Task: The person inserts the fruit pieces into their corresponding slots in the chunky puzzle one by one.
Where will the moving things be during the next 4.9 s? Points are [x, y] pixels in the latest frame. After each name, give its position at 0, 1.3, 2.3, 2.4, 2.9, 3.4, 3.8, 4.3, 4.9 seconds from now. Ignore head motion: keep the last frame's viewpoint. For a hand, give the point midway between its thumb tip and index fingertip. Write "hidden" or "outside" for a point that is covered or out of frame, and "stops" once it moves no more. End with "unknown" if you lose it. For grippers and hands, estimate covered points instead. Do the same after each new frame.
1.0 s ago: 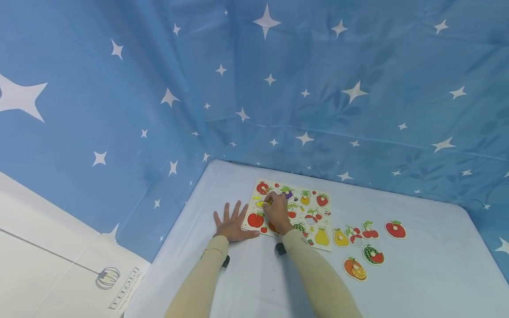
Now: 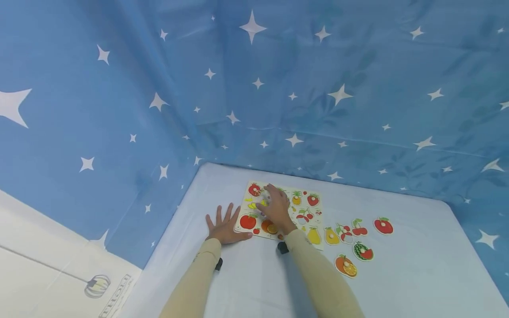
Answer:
red cherries puzzle piece: [359, 229] [359, 229] [359, 229] [359, 229] [359, 226] [360, 225] [356, 223] [353, 220] [348, 217]
right hand: [264, 196] [349, 200] [366, 219] [364, 222] [363, 224] [364, 221] [360, 218] [357, 215] [353, 213]

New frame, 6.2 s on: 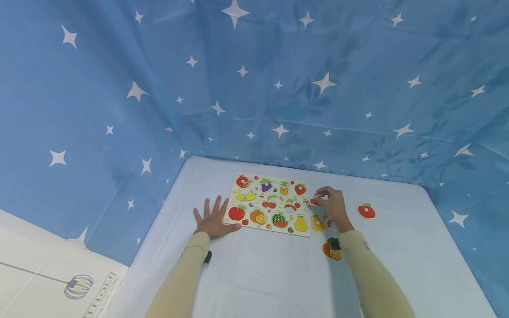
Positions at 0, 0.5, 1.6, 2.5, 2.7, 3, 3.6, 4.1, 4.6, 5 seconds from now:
red cherries puzzle piece: [317, 200] [309, 197] [291, 196] [279, 196] [275, 197] [272, 199] [269, 200] stops
right hand: [320, 196] [312, 194] [295, 192] [281, 193] [278, 194] [274, 196] stops

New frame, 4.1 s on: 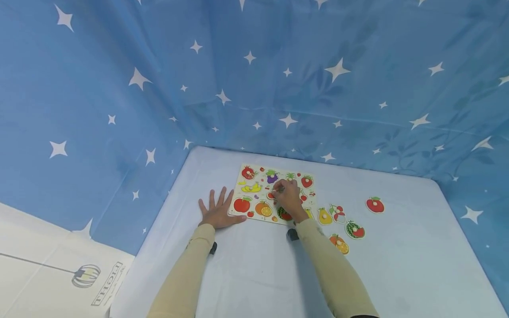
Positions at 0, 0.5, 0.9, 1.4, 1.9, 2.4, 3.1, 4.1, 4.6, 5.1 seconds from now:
right hand: [277, 192] [276, 191] [277, 189] [283, 186] [295, 186] [310, 188] [331, 192] [341, 208] stops

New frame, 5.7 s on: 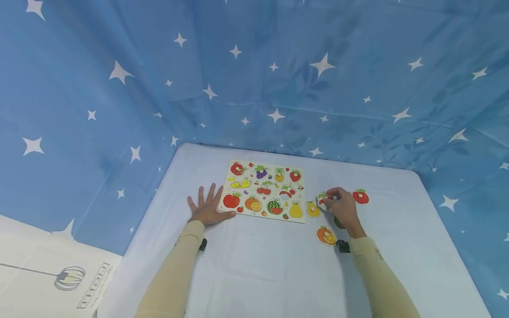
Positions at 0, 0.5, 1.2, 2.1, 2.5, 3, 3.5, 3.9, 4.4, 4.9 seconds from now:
red and white lychee puzzle piece: [323, 201] [319, 198] [311, 195] [300, 194] [294, 193] [287, 193] stops
right hand: [329, 197] [326, 194] [317, 191] [306, 189] [300, 188] [294, 189] stops

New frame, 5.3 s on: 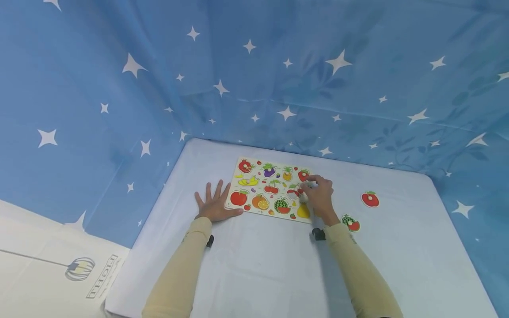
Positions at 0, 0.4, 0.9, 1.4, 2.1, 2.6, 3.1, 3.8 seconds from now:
right hand: [309, 183] [318, 183] [332, 185] [341, 186] [354, 187] [364, 188] [372, 193] [375, 197]

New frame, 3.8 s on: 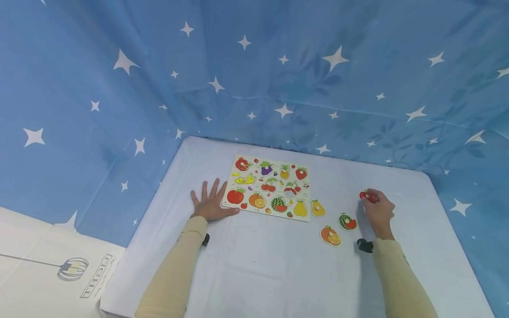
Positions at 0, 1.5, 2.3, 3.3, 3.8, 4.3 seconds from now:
red apple puzzle piece: [369, 197] [367, 202] [354, 194] [329, 178] [318, 176] [304, 178]
right hand: [373, 195] [375, 201] [363, 190] [336, 174] [325, 172] [311, 173]

